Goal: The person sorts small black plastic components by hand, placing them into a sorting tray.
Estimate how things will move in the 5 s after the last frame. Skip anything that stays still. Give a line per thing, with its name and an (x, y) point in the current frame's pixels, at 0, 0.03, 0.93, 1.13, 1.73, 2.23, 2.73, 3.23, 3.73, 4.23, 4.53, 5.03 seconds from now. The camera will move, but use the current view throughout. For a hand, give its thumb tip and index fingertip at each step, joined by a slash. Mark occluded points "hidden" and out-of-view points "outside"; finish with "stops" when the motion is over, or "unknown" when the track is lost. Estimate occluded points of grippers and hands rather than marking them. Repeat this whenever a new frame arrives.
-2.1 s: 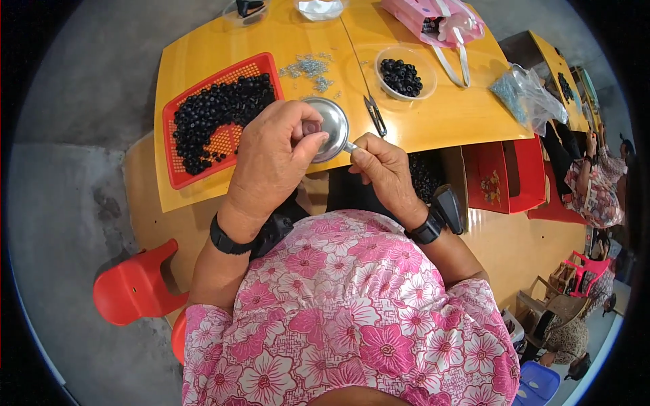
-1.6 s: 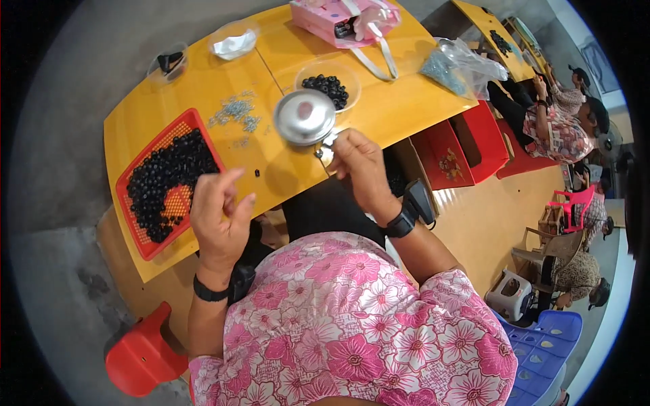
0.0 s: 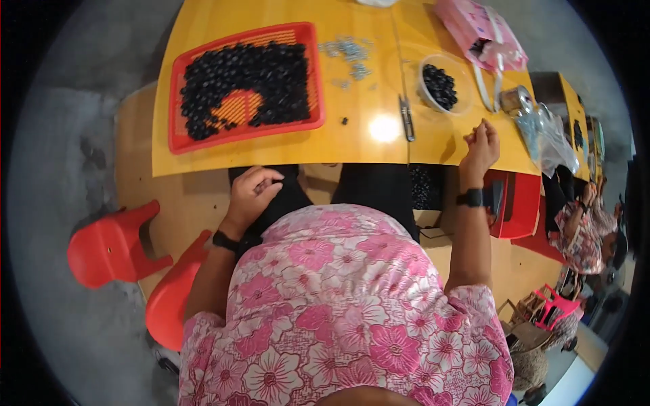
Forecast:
red plastic basket of black parts: (247, 86) (247, 86) (234, 91) (221, 83) stops
round black plastic cap: hidden hidden hidden hidden hidden hidden hidden (201, 104) (194, 87) (256, 131) (295, 151) (306, 157)
left hand: (277, 187)/(277, 180) (279, 186)/(279, 179) (279, 184)/(280, 177) (277, 184)/(277, 177) (278, 182)/(280, 176) (215, 119)/(215, 120) (182, 107)/(186, 100) (194, 109)/(197, 97) (195, 93)/(196, 86) (245, 135)/(263, 127) (283, 150)/(300, 152) (294, 156)/(312, 158)
right hand: (481, 125)/(482, 121) (472, 129)/(472, 124) (311, 131)/(301, 108) (282, 125)/(276, 100) (346, 148)/(344, 143) (344, 145)/(343, 141) (344, 147)/(343, 141) (343, 146)/(343, 139) (342, 145)/(342, 138) (340, 141)/(337, 133) (314, 167)/(306, 150) (311, 163)/(308, 151)

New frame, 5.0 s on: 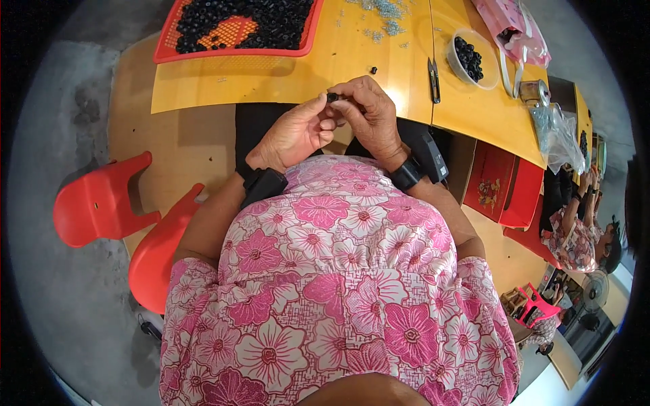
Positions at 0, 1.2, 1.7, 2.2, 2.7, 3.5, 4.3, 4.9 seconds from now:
round black plastic cap: (332, 97) (312, 119) (312, 120) (312, 121) hidden hidden (313, 121) (313, 123)
tiny metal spring: (404, 45) (404, 45) (402, 51) (406, 50) (403, 49) (404, 50) (390, 62) (389, 71)
left hand: (319, 95)/(337, 100) (305, 118)/(314, 113) stops
right hand: (337, 104)/(336, 90) (404, 58)/(406, 52) (402, 60)/(406, 56) (404, 59)/(410, 54) (406, 54)/(408, 52) (409, 52)/(412, 51) (395, 71)/(395, 64) (394, 79)/(395, 74)

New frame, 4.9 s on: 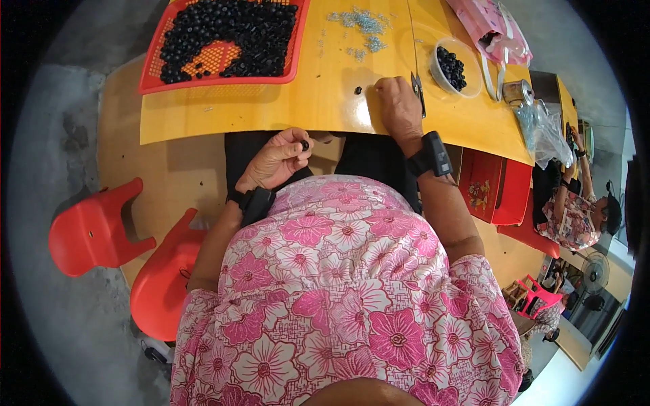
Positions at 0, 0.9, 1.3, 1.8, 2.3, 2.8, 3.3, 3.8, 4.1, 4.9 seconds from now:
round black plastic cap: (304, 145) (313, 142) (317, 147) (312, 140) (311, 145) (309, 140) (310, 138) (315, 138) stops
small black plastic insert: (357, 90) (357, 90) (357, 90) (357, 90) (357, 90) (357, 90) (363, 92) (324, 138) stops
tiny metal spring: (377, 88) (317, 142) (318, 146) (313, 140) (312, 145) (310, 140) (311, 139) (317, 138) hidden hidden
left hand: (296, 147)/(304, 138) (306, 144)/(311, 134) (310, 147)/(316, 138) (304, 141)/(313, 128) (304, 145)/(316, 139) (302, 142)/(310, 138) (302, 140)/(312, 135) (309, 141)/(315, 137) (313, 147)/(317, 141) (314, 145)/(317, 141)
right hand: (381, 93)/(381, 88) (324, 137)/(322, 130) (321, 137)/(320, 131) (317, 149)/(311, 132) (317, 152)/(310, 140) (357, 98)/(359, 85) (366, 97)/(363, 89) (333, 134)/(326, 129) stops

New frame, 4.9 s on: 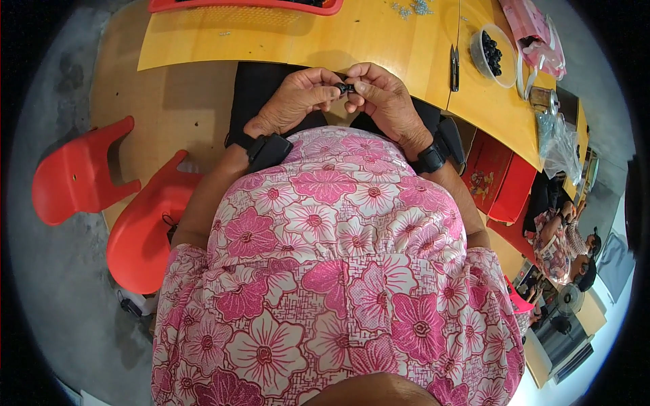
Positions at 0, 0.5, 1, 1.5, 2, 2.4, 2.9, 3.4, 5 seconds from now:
right hand: (359, 80)/(348, 75) (357, 83)/(348, 76) (353, 84)/(346, 75) (351, 85)/(346, 78) (346, 90)/(341, 85) (345, 89)/(339, 85) (345, 86)/(342, 84) (345, 82)/(339, 82) (353, 84)/(339, 99)

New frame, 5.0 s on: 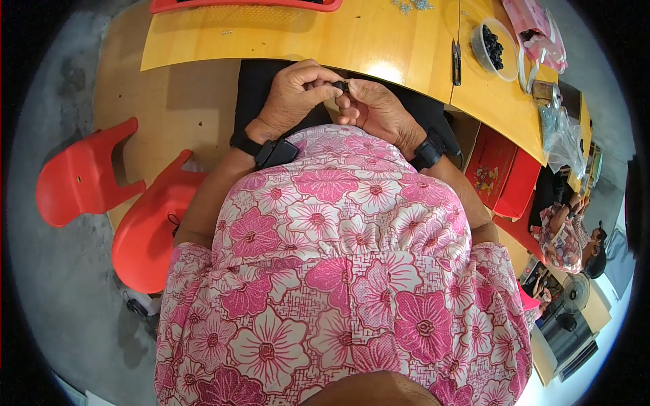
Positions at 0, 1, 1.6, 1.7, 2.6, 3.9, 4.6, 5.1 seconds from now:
left hand: (335, 93)/(339, 82) (337, 91)/(344, 77) (351, 92)/(353, 82) (350, 93)/(351, 79) (338, 87)/(339, 77) (335, 84)/(337, 82) (337, 88)/(340, 81) (335, 90)/(338, 81)
right hand: (357, 81)/(344, 96) (347, 82)/(336, 89) (346, 89)/(337, 85) (346, 89)/(336, 85) (356, 77)/(347, 81) (351, 79)/(343, 74) (355, 78)/(344, 80) (359, 81)/(340, 92)

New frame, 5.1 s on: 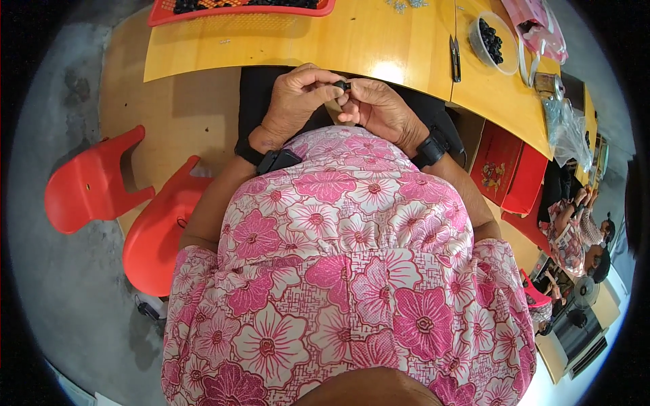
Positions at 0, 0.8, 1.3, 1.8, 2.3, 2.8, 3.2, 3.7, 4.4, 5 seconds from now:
left hand: (335, 92)/(338, 83) (335, 88)/(342, 80) (335, 87)/(343, 78) (336, 90)/(339, 82) (336, 89)/(339, 84) (337, 87)/(338, 80) (337, 85)/(337, 77) (339, 89)/(341, 80) (346, 90)/(349, 72) (350, 92)/(353, 88)
right hand: (357, 83)/(339, 94) (358, 81)/(340, 89) (360, 79)/(343, 83) (355, 81)/(345, 90) (352, 81)/(345, 80) (353, 80)/(346, 79) (352, 79)/(346, 81) (358, 81)/(346, 90) (353, 79)/(341, 87) (347, 90)/(339, 89)

